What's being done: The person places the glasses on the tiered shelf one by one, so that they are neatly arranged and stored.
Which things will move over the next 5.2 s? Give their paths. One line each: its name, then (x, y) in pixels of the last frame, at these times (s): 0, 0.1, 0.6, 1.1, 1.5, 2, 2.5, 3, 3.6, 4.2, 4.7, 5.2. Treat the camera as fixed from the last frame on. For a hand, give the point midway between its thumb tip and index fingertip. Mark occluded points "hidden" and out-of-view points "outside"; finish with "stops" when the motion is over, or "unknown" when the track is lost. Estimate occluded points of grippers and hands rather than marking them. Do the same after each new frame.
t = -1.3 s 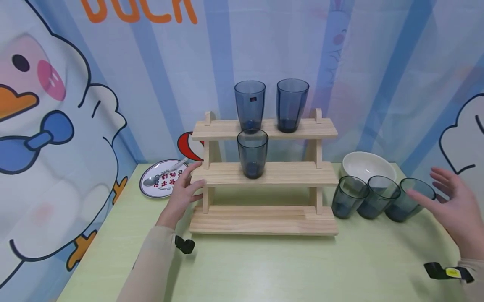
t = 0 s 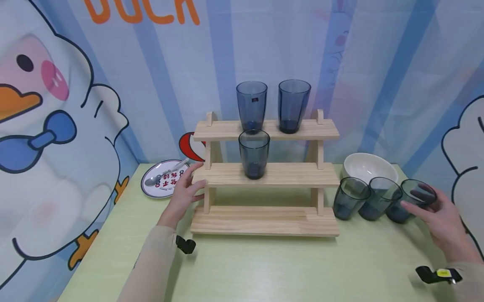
dark gray-blue glass tumbler: (411, 200) (410, 201) (414, 205) (430, 205) (441, 197) (431, 183) (399, 171) (353, 162) (315, 160) (301, 157) (294, 156) (293, 155)
right hand: (397, 187) (397, 187) (400, 191) (416, 191) (426, 184) (417, 172) (383, 161) (342, 151) (305, 148) (293, 145) (288, 143) (285, 142)

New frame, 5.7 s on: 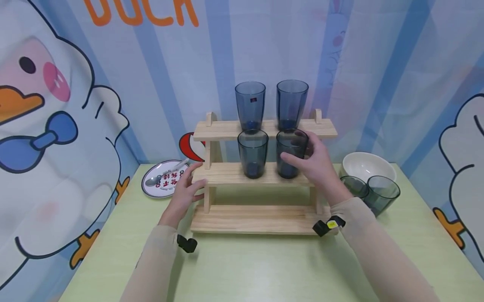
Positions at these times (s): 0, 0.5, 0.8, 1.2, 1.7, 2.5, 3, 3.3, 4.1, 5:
dark gray-blue glass tumbler: (379, 195) (379, 195) (379, 195) (379, 195) (379, 195) (379, 195) (379, 195) (372, 195) (373, 195) (385, 205)
right hand: (285, 142) (295, 144) (303, 146) (315, 150) (341, 153) (369, 168) (368, 177) (367, 180) (367, 184) (379, 191)

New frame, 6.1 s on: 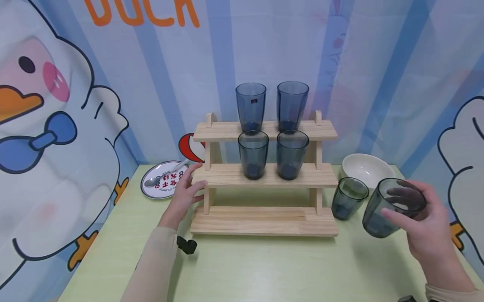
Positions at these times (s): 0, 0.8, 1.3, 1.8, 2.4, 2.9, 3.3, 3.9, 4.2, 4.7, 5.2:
dark gray-blue glass tumbler: (392, 207) (341, 210) (309, 208) (283, 209) (268, 207) (261, 205) (258, 204) stops
right hand: (379, 192) (328, 197) (299, 197) (275, 197) (261, 195) (255, 193) (252, 193) (250, 194) (250, 194) (251, 194) (271, 198)

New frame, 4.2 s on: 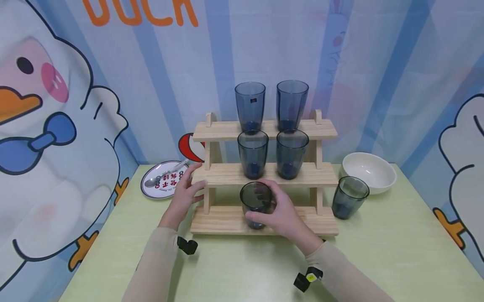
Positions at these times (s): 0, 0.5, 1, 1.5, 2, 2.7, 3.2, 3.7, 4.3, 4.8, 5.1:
dark gray-blue glass tumbler: (349, 197) (349, 197) (349, 197) (349, 197) (349, 197) (349, 197) (349, 198) (349, 198) (351, 201) (361, 206) (364, 208)
right hand: (250, 193) (251, 194) (271, 198) (307, 198) (343, 188) (350, 183) (344, 185) (341, 185) (343, 188) (350, 190) (352, 190)

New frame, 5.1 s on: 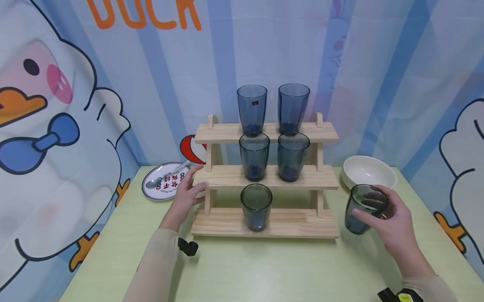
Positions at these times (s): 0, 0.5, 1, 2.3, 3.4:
dark gray-blue glass tumbler: (365, 209) (352, 208) (330, 209) (300, 206) (296, 207)
right hand: (353, 193) (341, 194) (320, 196) (291, 195) (287, 194)

